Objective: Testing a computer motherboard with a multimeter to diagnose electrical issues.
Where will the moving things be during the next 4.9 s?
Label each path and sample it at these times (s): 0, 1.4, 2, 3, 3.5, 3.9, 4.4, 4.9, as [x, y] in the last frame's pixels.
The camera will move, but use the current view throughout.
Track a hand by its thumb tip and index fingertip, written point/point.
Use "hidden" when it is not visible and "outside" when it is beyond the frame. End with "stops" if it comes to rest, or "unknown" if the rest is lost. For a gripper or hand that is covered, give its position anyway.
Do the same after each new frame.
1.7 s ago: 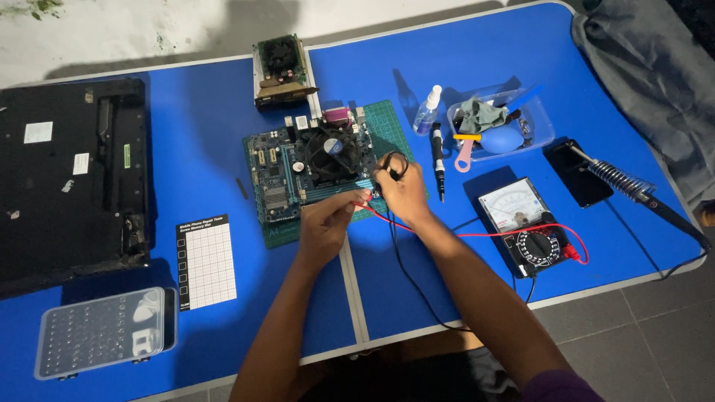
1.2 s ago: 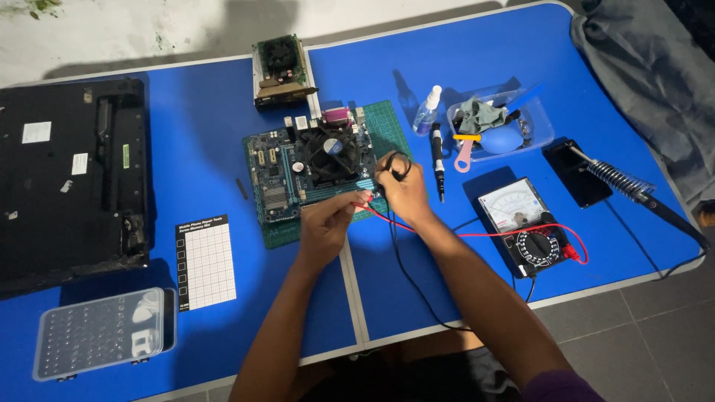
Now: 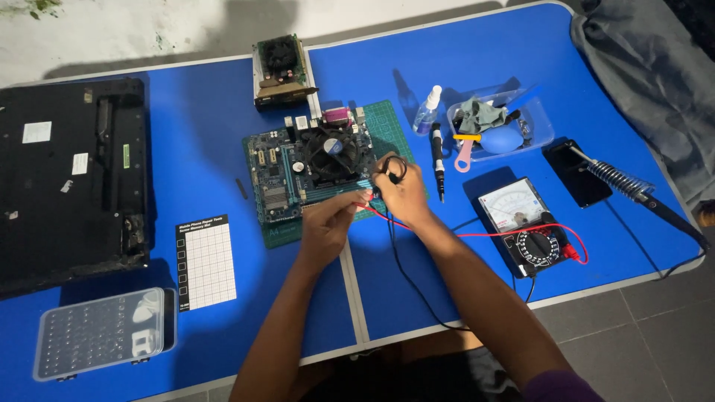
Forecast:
red multimeter probe: [364, 200] [370, 193] [370, 193] [323, 201] [331, 197] [338, 196] stops
left hand: [358, 201]/[369, 197] [359, 194]/[370, 191] [357, 192]/[368, 190] [317, 197]/[330, 195] [317, 193]/[330, 190] [321, 193]/[334, 190] [327, 195]/[339, 191] [329, 195]/[340, 189]
right hand: [375, 173]/[378, 181] [383, 170]/[386, 176] [385, 171]/[385, 177] [378, 168]/[378, 174] [356, 181]/[356, 187] [360, 184]/[360, 183] [362, 180]/[362, 181] [360, 176]/[359, 180]

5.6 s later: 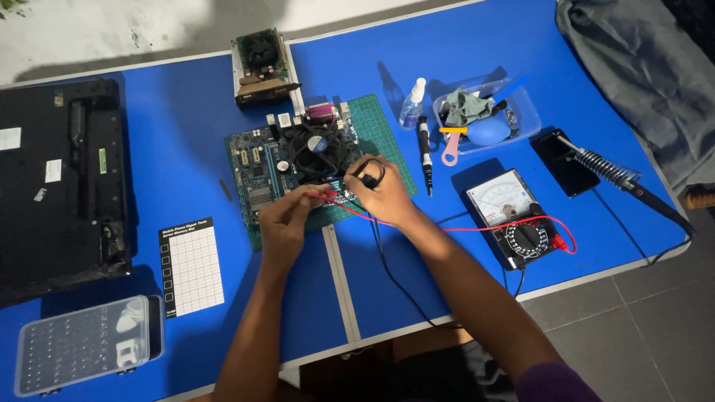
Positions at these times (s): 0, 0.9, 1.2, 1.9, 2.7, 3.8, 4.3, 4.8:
black multimeter probe: [364, 180] [366, 179] [367, 178] [368, 181] [360, 189] [347, 191] [349, 194] [365, 183]
left hand: [308, 194]/[321, 189] [312, 196]/[323, 190] [313, 196]/[323, 188] [328, 193]/[329, 187] [325, 185]/[327, 187] [319, 186]/[316, 186] [322, 195]/[319, 189] [313, 195]/[310, 191]
right hand: [345, 175]/[345, 180] [345, 173]/[346, 186] [346, 174]/[345, 180] [347, 171]/[343, 174] [340, 184]/[339, 189] [336, 183]/[327, 184] [337, 185]/[328, 185] [344, 181]/[344, 178]

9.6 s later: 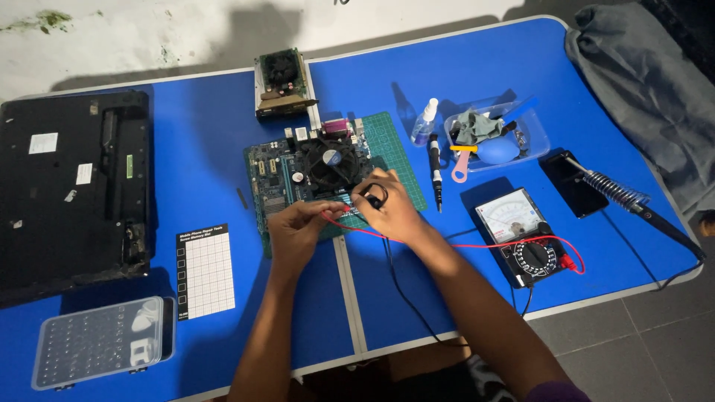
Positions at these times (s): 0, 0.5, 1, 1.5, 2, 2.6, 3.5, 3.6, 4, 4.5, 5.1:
red multimeter probe: [336, 210] [337, 210] [337, 211] [337, 210] [336, 210] [318, 213] stops
left hand: [332, 210]/[331, 207] [331, 210]/[331, 207] [333, 212]/[332, 208] [334, 211]/[331, 207] [334, 210]/[332, 208] [316, 212]/[313, 210] stops
right hand: [353, 193]/[360, 204] [352, 194]/[357, 200] [358, 186]/[361, 200] [353, 190]/[355, 196] [352, 193]/[355, 195] [353, 189]/[356, 194] [340, 204]/[334, 200] [339, 209]/[334, 203] stops

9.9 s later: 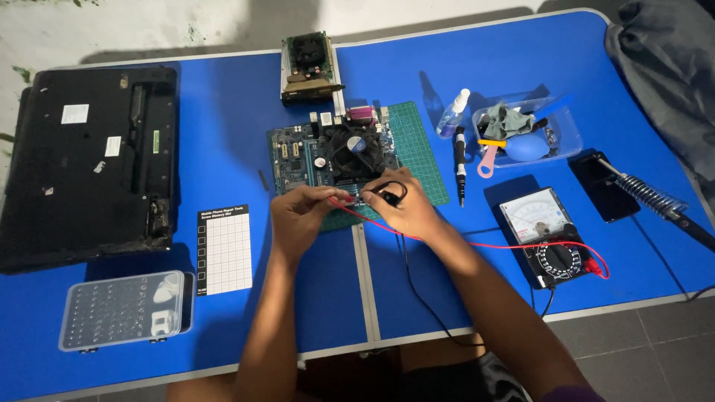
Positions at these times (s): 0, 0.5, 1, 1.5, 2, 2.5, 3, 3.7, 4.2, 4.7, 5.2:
red multimeter probe: [341, 200] [341, 201] [341, 202] [344, 203] [326, 200] [335, 196] [334, 190] [355, 200] [360, 201] [361, 202] [344, 200]
black multimeter probe: [384, 197] [384, 197] [384, 197] [383, 196] [389, 196] [407, 179] [403, 180] [399, 188] stops
left hand: [340, 197]/[338, 193] [341, 200]/[339, 193] [341, 200]/[339, 193] [344, 201]/[344, 195] [325, 200]/[324, 194] [333, 198]/[330, 191] [333, 192]/[331, 186] [353, 200]/[353, 194] [358, 204]/[360, 198] [360, 205]/[362, 199] [344, 199]/[342, 197]
right hand: [362, 192]/[363, 196] [362, 192]/[368, 202] [362, 191]/[369, 201] [362, 193]/[365, 197] [368, 191]/[368, 190] [385, 169]/[381, 181] [383, 174]/[378, 171] [377, 179]/[381, 183] [379, 178]/[381, 185] [379, 178]/[380, 186] [382, 178]/[377, 176]

